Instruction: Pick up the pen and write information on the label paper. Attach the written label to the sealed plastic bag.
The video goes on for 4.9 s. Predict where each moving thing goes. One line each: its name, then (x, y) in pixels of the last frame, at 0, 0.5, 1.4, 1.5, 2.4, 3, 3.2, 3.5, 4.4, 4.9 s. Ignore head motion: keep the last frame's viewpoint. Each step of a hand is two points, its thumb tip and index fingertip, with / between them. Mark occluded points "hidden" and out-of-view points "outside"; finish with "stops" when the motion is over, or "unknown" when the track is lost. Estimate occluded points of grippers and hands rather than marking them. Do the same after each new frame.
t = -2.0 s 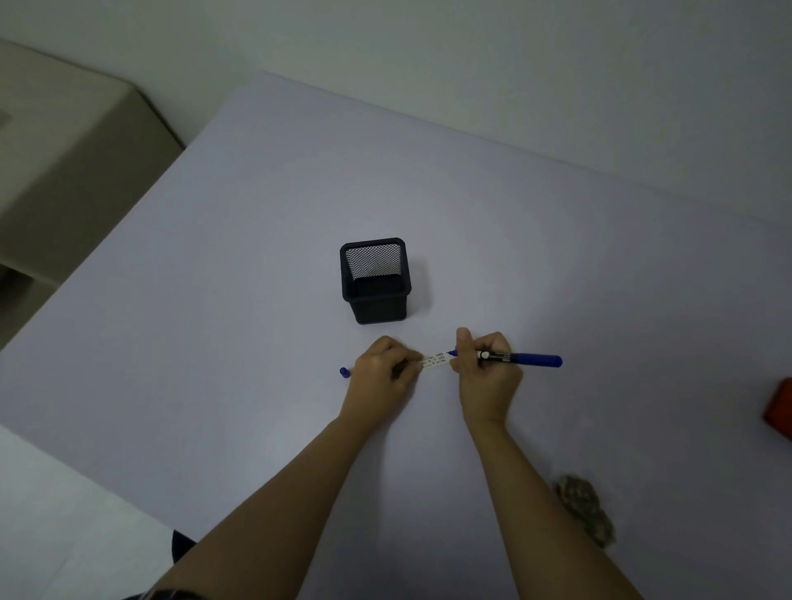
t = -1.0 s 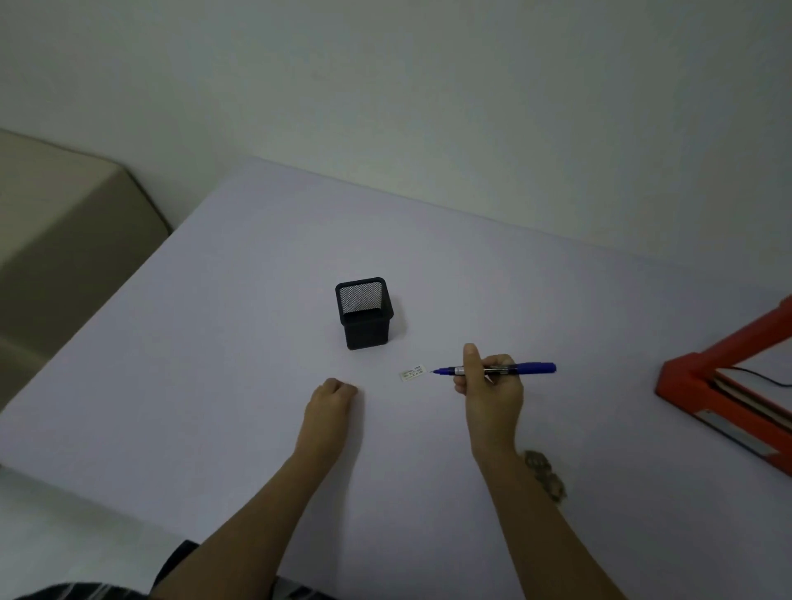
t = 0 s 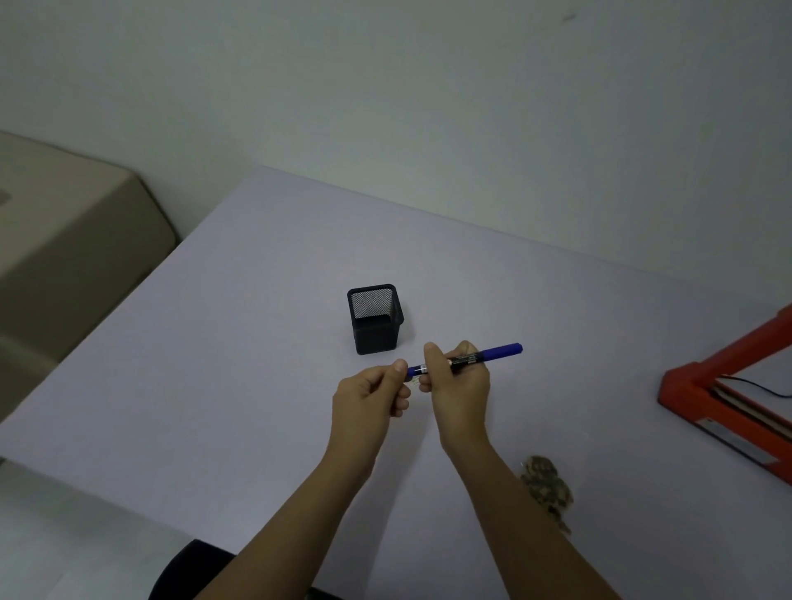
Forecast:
blue marker pen: (464, 360) (432, 295) (380, 306) stops
small blue pen cap: (411, 372) (395, 311) hidden hidden hidden hidden hidden hidden hidden hidden
white label with writing: (419, 377) (419, 377) (419, 377) (419, 377) (424, 383) (461, 351) (485, 356) (495, 366) stops
left hand: (396, 365)/(411, 372) (348, 306)/(341, 299) (352, 315)/(342, 296) (349, 313)/(340, 296) (411, 382)/(408, 379) (453, 354)/(451, 333) (469, 364)/(463, 339) (471, 375)/(468, 350) (469, 358)/(469, 356) (471, 365)/(460, 352)
right hand: (429, 343)/(438, 362) (443, 274)/(447, 279) (388, 285)/(417, 263) (415, 288)/(434, 271) (430, 386)/(432, 375) (475, 361)/(472, 351) (494, 364)/(493, 354) (498, 370)/(499, 361) (493, 370)/(499, 361) (494, 373)/(501, 368)

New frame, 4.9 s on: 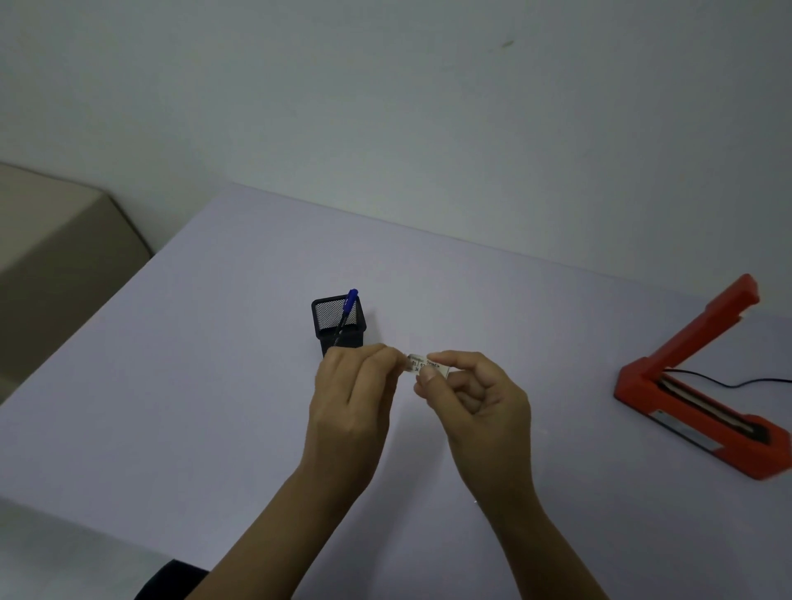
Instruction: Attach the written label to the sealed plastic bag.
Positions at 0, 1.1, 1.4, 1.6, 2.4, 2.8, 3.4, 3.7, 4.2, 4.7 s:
white label with writing: (422, 365) (418, 392) (385, 366) (347, 363) (345, 383) (483, 409) (518, 436) stops
blank white label backing strip: hidden hidden (413, 368) (408, 379) (365, 397) (402, 362) stops
left hand: (402, 362)/(396, 351) (406, 371)/(404, 369) (364, 361)/(371, 361) (325, 362)/(333, 361) (324, 384)/(330, 382) (465, 404)/(468, 407) (503, 428)/(503, 430) (502, 430)/(501, 431) stops
right hand: (423, 368)/(427, 363) (421, 380)/(413, 374) (424, 374)/(420, 375) (422, 382)/(419, 381) (382, 378)/(383, 379) (544, 439)/(547, 428) (533, 451)/(533, 440) (534, 452)/(529, 439) (529, 437)/(529, 440) (525, 439)/(524, 433)

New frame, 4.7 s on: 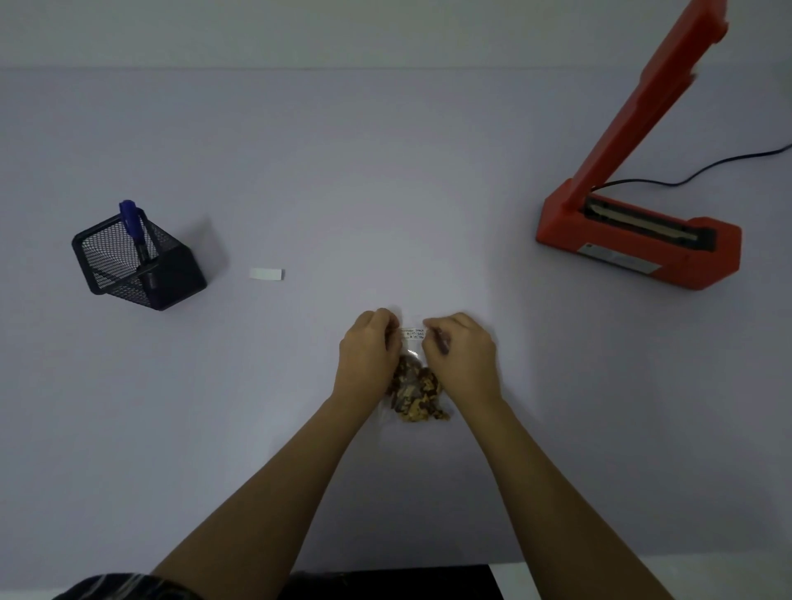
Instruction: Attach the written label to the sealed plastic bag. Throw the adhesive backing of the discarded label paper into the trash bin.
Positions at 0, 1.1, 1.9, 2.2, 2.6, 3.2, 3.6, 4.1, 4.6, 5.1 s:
blue marker pen: (140, 242) (140, 242) (140, 242) (140, 242) (140, 242) (140, 242) (140, 242) (140, 242) (140, 225) (283, 51)
white label with writing: (413, 334) (411, 334) (412, 334) (414, 334) (393, 272) (368, 89) stops
clear plastic bag of dried mushrooms: (417, 384) (417, 384) (417, 384) (417, 384) (389, 323) (368, 129) (370, 119) stops
black mesh pen holder: (140, 261) (140, 261) (140, 261) (140, 261) (140, 261) (140, 261) (140, 261) (140, 261) (146, 238) (286, 76)
left hand: (396, 328)/(392, 328) (402, 331)/(389, 331) (391, 322)/(384, 325) (390, 359)/(375, 366) (359, 308)/(349, 305) (346, 111)/(336, 118) (350, 100)/(338, 108) (190, 122)/(165, 96) (180, 227)/(83, 207) (304, 67)/(244, 24)
right hand: (426, 329)/(425, 321) (418, 329)/(434, 322) (426, 318)/(434, 319) (449, 366)/(467, 353) (398, 312)/(420, 291) (379, 113)/(397, 103) (383, 105)/(402, 99) (323, 204)/(334, 185) (304, 225)/(328, 211) (322, 182)/(340, 155)

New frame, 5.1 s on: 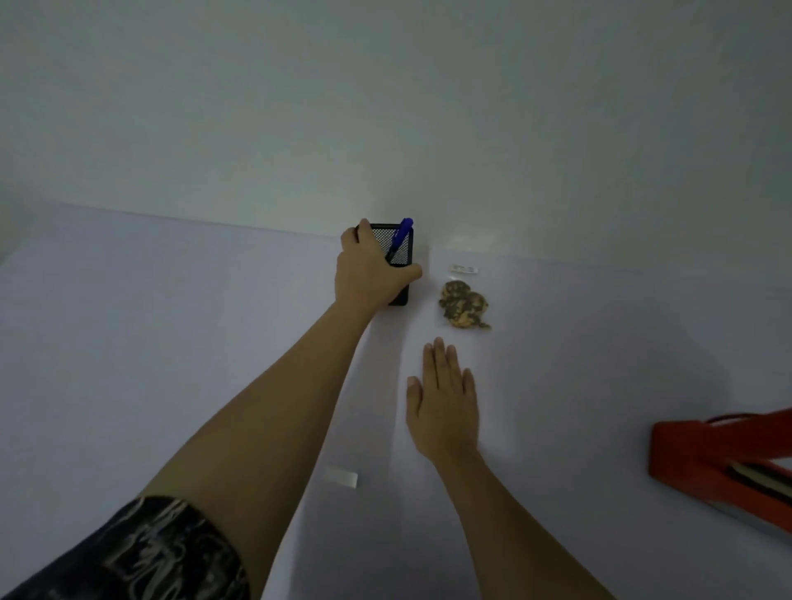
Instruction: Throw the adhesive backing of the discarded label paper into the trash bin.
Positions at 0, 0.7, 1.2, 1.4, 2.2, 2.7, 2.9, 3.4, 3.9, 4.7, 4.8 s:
blue marker pen: (396, 245) (408, 231) stops
blank white label backing strip: (340, 476) (340, 476) (348, 477) (350, 480) outside outside outside outside outside hidden hidden
black mesh pen holder: (392, 262) (398, 242) stops
left hand: (419, 268)/(367, 222) (445, 242)/(383, 191) (356, 489)/(361, 458) (354, 486)/(356, 470) outside outside outside outside outside outside outside
right hand: (419, 378)/(434, 342) (421, 376)/(438, 340) (420, 377)/(436, 344) (420, 377)/(436, 344) outside outside outside outside outside outside outside

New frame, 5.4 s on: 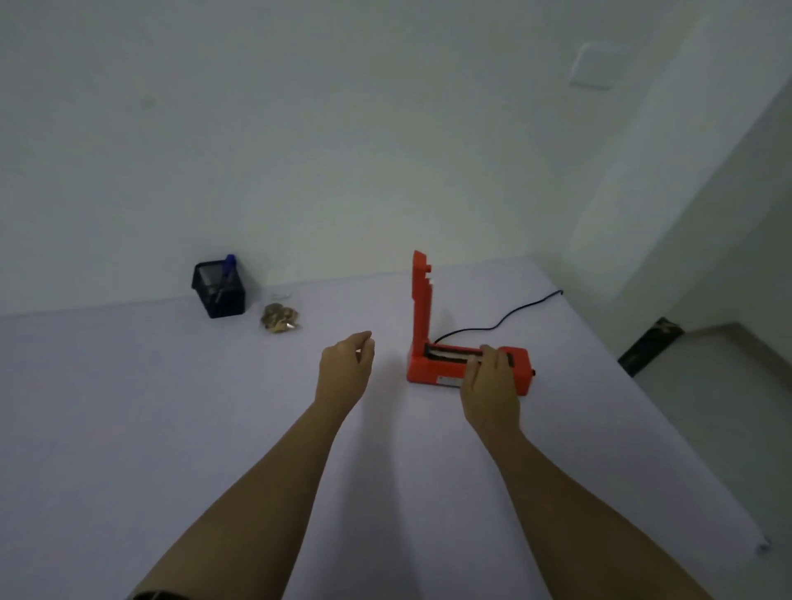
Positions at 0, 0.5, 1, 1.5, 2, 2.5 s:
red heat sealer: (468, 367) (469, 365) (473, 367) (434, 332) (418, 282) (416, 280)
left hand: (367, 339)/(366, 330) (414, 344)/(422, 310) (450, 342)/(423, 321) (409, 309)/(398, 316) (398, 261)/(389, 270) (392, 257)/(382, 268)
right hand: (475, 359)/(482, 352) (491, 385)/(536, 362) (493, 380)/(524, 364) (458, 334)/(482, 318) (439, 284)/(458, 275) (435, 281)/(459, 272)

